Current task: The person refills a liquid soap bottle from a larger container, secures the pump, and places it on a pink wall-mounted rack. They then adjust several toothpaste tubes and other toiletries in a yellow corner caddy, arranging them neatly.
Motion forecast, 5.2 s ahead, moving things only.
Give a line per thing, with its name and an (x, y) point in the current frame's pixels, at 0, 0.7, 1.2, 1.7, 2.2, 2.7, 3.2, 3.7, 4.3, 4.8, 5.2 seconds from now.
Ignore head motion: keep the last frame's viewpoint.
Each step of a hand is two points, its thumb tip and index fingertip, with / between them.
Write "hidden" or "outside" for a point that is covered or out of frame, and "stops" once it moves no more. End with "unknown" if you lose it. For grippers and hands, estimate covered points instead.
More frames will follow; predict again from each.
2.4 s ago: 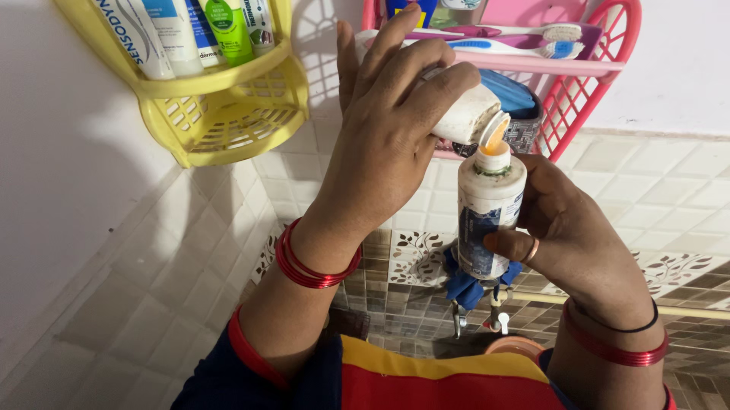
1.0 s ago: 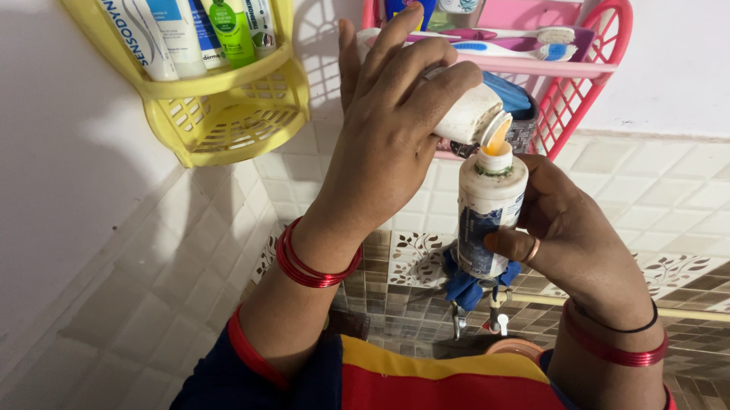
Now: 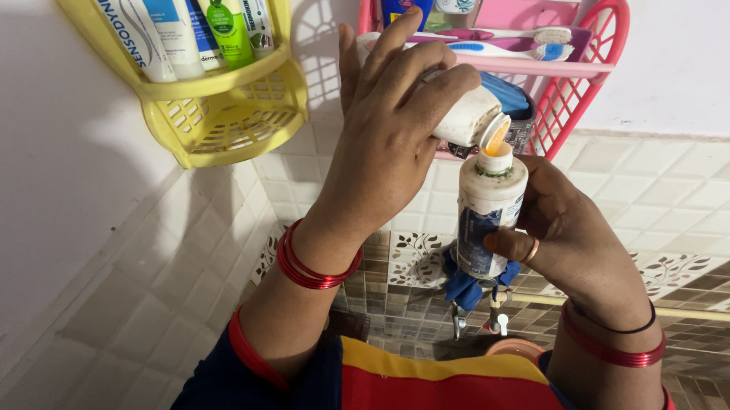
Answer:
white Lifebuoy soap bottle: (453, 107) (452, 107) (453, 109) (451, 115) (430, 134) (405, 157) (394, 176) (383, 164) (345, 172) (314, 161) (322, 161)
white cylindrical bottle with dark blue label: (489, 216) (488, 215) (488, 216) (488, 216) (486, 216) (483, 196) (472, 194) (449, 196) (386, 216) (359, 195) (369, 199)
left hand: (441, 115)/(474, 81) (438, 112)/(473, 77) (439, 112)/(473, 77) (434, 134)/(462, 82) (439, 166)/(435, 105) (424, 184)/(400, 125) (399, 202)/(401, 152) (405, 217)/(413, 175) (415, 251)/(387, 176) (383, 230)/(348, 171) (391, 233)/(356, 168)
right hand: (492, 241)/(491, 165) (492, 239)/(490, 164) (492, 240)/(489, 162) (491, 240)/(487, 164) (486, 239)/(485, 163) (479, 225)/(496, 146) (467, 226)/(487, 150) (443, 231)/(460, 152) (449, 217)/(442, 179) (421, 165)/(419, 132) (421, 148)/(420, 133)

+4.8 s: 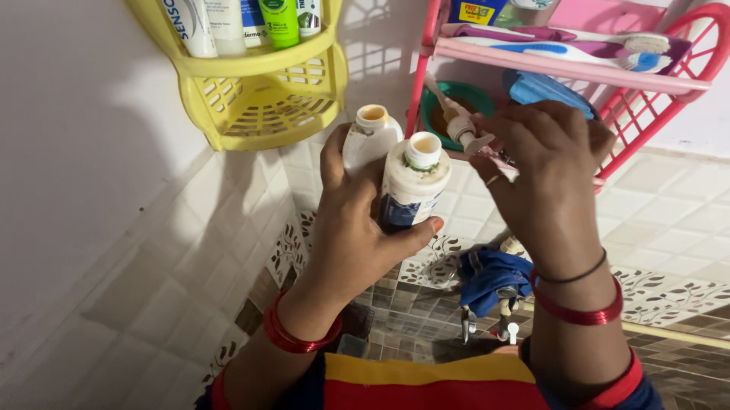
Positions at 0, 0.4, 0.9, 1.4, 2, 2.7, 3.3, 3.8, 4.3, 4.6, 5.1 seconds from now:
white Lifebuoy soap bottle: (370, 146) (376, 147) (379, 149) (386, 152) (402, 150) (434, 139) (440, 138) (444, 137) (446, 136) (449, 133) (454, 135)
white cylindrical bottle with dark blue label: (413, 186) (423, 190) (424, 192) (434, 196) (446, 196) (476, 186) (479, 185) (483, 185) (486, 185) (488, 182) (494, 185)
white pump head with dip tube: (461, 128) (466, 119) (694, 84) (679, 81) (478, 149) (517, 127) (526, 123) (531, 125) (533, 124) (540, 125) (548, 126)
left hand: (436, 224)/(405, 159) (442, 228)/(413, 157) (441, 224)/(414, 166) (444, 229)/(409, 177) (458, 233)/(428, 171) (492, 227)/(472, 153) (498, 225)/(474, 141) (501, 227)/(474, 140) (504, 227)/(477, 143) (507, 227)/(483, 144) (510, 230)/(486, 147)
right hand: (476, 158)/(481, 123) (476, 140)/(479, 124) (662, 112)/(688, 75) (595, 77)/(604, 44) (502, 146)/(495, 107) (510, 166)/(530, 47) (523, 167)/(579, 16) (528, 169)/(600, 4) (536, 167)/(589, 17) (546, 167)/(574, 20) (549, 171)/(586, 13)

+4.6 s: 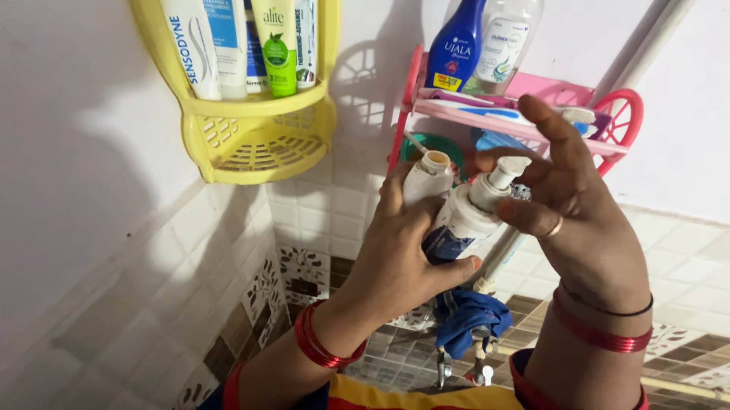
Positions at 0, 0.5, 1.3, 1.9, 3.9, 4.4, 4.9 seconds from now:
white Lifebuoy soap bottle: (427, 182) (431, 184) (441, 186) (450, 185) (528, 93) (520, 85) (538, 58)
white cylindrical bottle with dark blue label: (459, 225) (464, 228) (473, 231) (481, 233) hidden hidden hidden
white pump head with dip tube: (498, 181) (505, 182) (514, 184) (522, 188) hidden hidden hidden
left hand: (475, 265)/(454, 193) (478, 268)/(457, 196) (488, 272)/(466, 199) (498, 273)/(485, 193) (500, 133)/(562, 111) (502, 138)/(551, 117) (515, 109)/(569, 87)
right hand: (504, 215)/(522, 103) (507, 218)/(531, 99) (524, 214)/(545, 107) (527, 221)/(551, 123) unknown

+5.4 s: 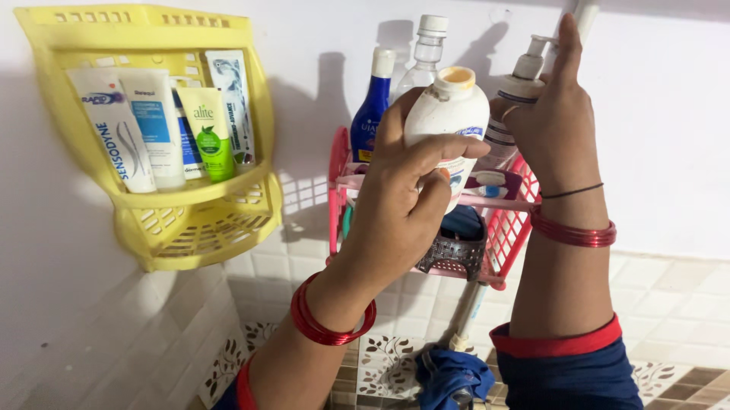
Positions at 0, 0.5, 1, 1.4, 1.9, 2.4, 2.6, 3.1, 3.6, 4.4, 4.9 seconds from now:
white Lifebuoy soap bottle: (447, 134) (443, 138) (442, 141) (439, 151) (389, 173) (363, 180) (363, 181) (359, 205) (360, 212) (391, 239) (398, 240)
white cylindrical bottle with dark blue label: (508, 120) (514, 122) (518, 122) (490, 151) stops
white pump head with dip tube: (532, 59) (537, 57) (540, 57) (527, 76) (527, 76) (527, 76) (527, 76) (527, 76) (527, 76) (527, 76) hidden
pink pump head with dip tube: hidden hidden hidden hidden hidden hidden hidden hidden (584, 240) (467, 216) (407, 221)
left hand: (438, 178)/(479, 155) (439, 179)/(477, 157) (436, 182)/(476, 158) (433, 192)/(469, 175) (385, 212)/(419, 201) (359, 224)/(391, 208) (359, 227)/(389, 216) (357, 248)/(384, 233) (360, 259)/(380, 249) (381, 285)/(405, 284) (394, 286)/(417, 281)
right hand: (499, 109)/(578, 21) (503, 113)/(595, 25) (512, 124)/(592, 37) (518, 127)/(610, 50) (455, 214)/(454, 194) (400, 261)/(398, 247) (402, 256)/(400, 246) (409, 249)/(411, 247) (591, 235)/(588, 210) (484, 204)/(502, 168) (428, 227)/(435, 164)

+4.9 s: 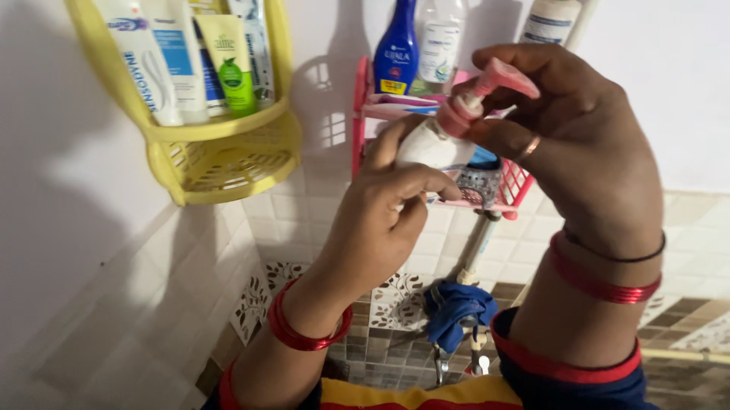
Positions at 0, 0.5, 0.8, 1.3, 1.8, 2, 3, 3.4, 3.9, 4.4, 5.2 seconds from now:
white Lifebuoy soap bottle: (433, 154) (459, 153) (464, 162) (467, 164) (476, 171) (479, 170) (486, 172) (483, 171) (482, 171) stops
pink pump head with dip tube: (473, 100) (512, 97) (496, 93) (500, 96) (511, 103) (516, 98) (520, 102) (516, 107) (512, 106) (504, 106) (501, 108)
left hand: (427, 201)/(453, 193) (463, 196)/(485, 191) (462, 200)/(487, 189) (467, 197)/(448, 180) (473, 202)/(456, 181) (475, 204)/(460, 183) (479, 204)/(462, 186) (477, 203)/(462, 184) (476, 204)/(460, 184) (476, 203)/(459, 179) (473, 200)/(455, 179)
right hand: (478, 125)/(486, 60) (492, 125)/(518, 39) (490, 123)/(511, 48) (505, 119)/(511, 47) (507, 128)/(527, 44) (530, 132)/(542, 34) (528, 133)/(545, 33) (528, 131)/(541, 40) (525, 137)/(536, 43) (527, 140)/(529, 52) (520, 137)/(520, 60)

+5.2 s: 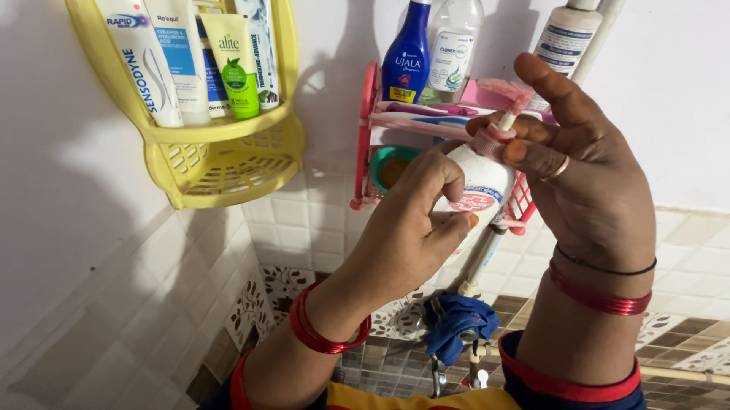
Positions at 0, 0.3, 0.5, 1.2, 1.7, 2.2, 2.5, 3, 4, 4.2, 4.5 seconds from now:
white Lifebuoy soap bottle: (477, 186) (470, 169) (469, 174) (456, 174) (494, 121) (519, 100) (523, 83) (528, 53) (544, 3) outside (530, 4)
pink pump head with dip tube: (504, 122) (500, 110) (501, 113) (493, 115) (532, 49) (551, 39) (555, 31) outside outside outside outside
left hand: (473, 216)/(455, 195) (462, 206)/(445, 189) (465, 209)/(443, 193) (471, 198)/(450, 125) (500, 145)/(487, 59) (519, 119)/(506, 49) (528, 108)/(506, 21) (532, 77)/outside (548, 31)/outside (530, 24)/outside (507, 24)/outside
right hand: (524, 153)/(526, 73) (514, 152)/(533, 56) (506, 159)/(525, 63) (494, 153)/(510, 75) (512, 140)/(536, 63) (530, 116)/(564, 38) (532, 111)/(570, 31) (538, 93)/outside (534, 60)/outside (530, 46)/outside (527, 44)/outside

